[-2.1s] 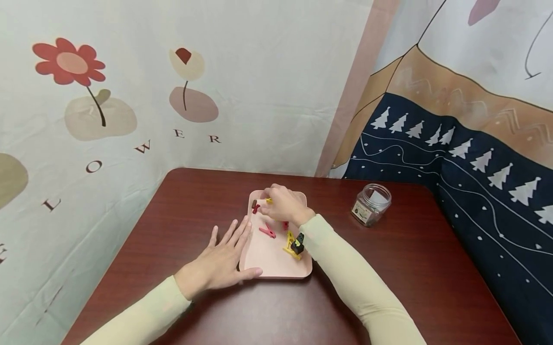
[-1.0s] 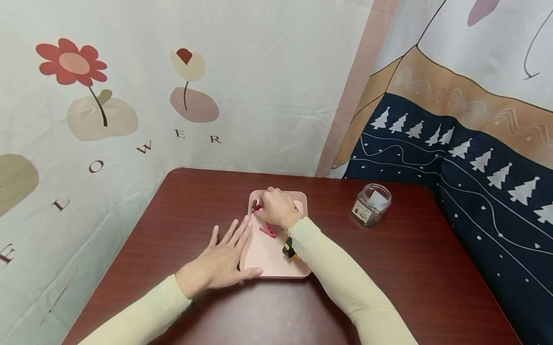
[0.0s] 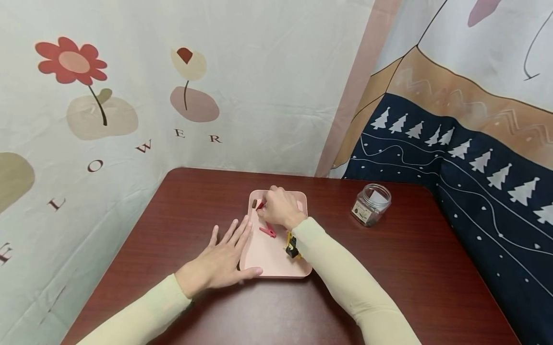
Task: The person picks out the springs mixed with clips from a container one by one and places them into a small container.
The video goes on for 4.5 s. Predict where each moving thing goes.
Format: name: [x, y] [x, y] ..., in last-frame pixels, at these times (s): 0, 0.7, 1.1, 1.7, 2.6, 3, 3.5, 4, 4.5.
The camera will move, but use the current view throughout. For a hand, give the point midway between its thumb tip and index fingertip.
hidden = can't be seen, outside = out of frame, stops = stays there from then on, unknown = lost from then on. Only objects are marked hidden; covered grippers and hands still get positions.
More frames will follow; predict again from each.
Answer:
red spring: [260, 206] [267, 203] [272, 203] [281, 207] [303, 205] [317, 202] [336, 197] [354, 194] [370, 192]
right hand: [254, 210] [261, 206] [265, 207] [274, 213] [297, 209] [311, 205] [330, 202] [349, 196] [364, 194]

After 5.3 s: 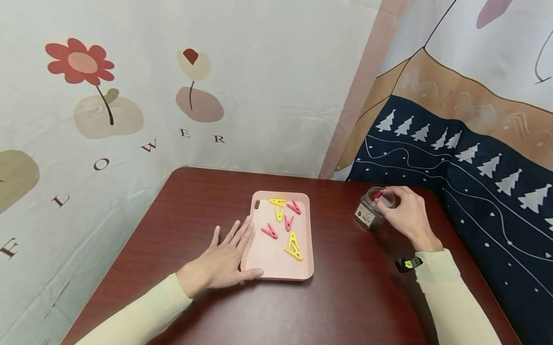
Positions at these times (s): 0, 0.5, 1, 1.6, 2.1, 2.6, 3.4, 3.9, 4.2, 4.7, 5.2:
right hand: [373, 197] [372, 194] [372, 194] [362, 194] [345, 195] [324, 197] [293, 194] [272, 195] [261, 200] [252, 206] [247, 210]

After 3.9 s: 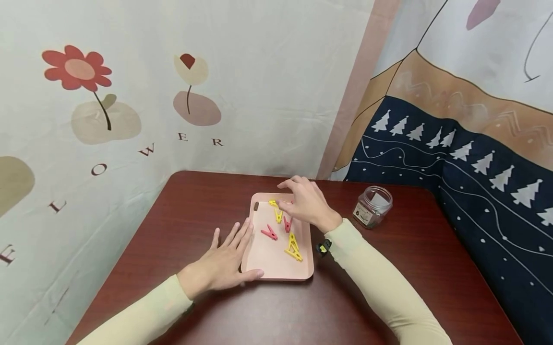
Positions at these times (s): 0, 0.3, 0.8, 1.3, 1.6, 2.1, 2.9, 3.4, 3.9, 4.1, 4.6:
brown spring: [256, 206] [256, 206] [256, 206] [255, 208] [255, 210] [256, 210] [264, 205] [272, 205] [282, 204] [287, 204] [303, 204]
right hand: [270, 197] [260, 202] [250, 208] [246, 213] [246, 213] [250, 214] [256, 208] [264, 209] [275, 209] [279, 208] [294, 208]

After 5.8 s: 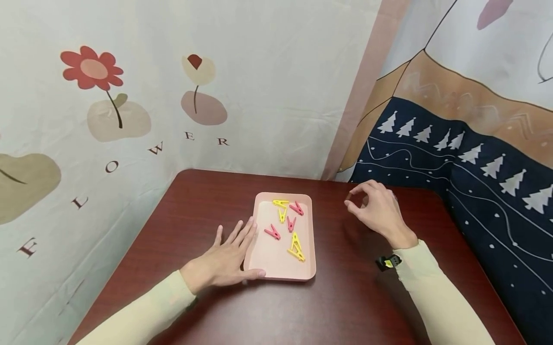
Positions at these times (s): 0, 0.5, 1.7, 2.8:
brown spring: [348, 196] [370, 194] [381, 197] hidden
right hand: [343, 199] [366, 195] [377, 198] unknown

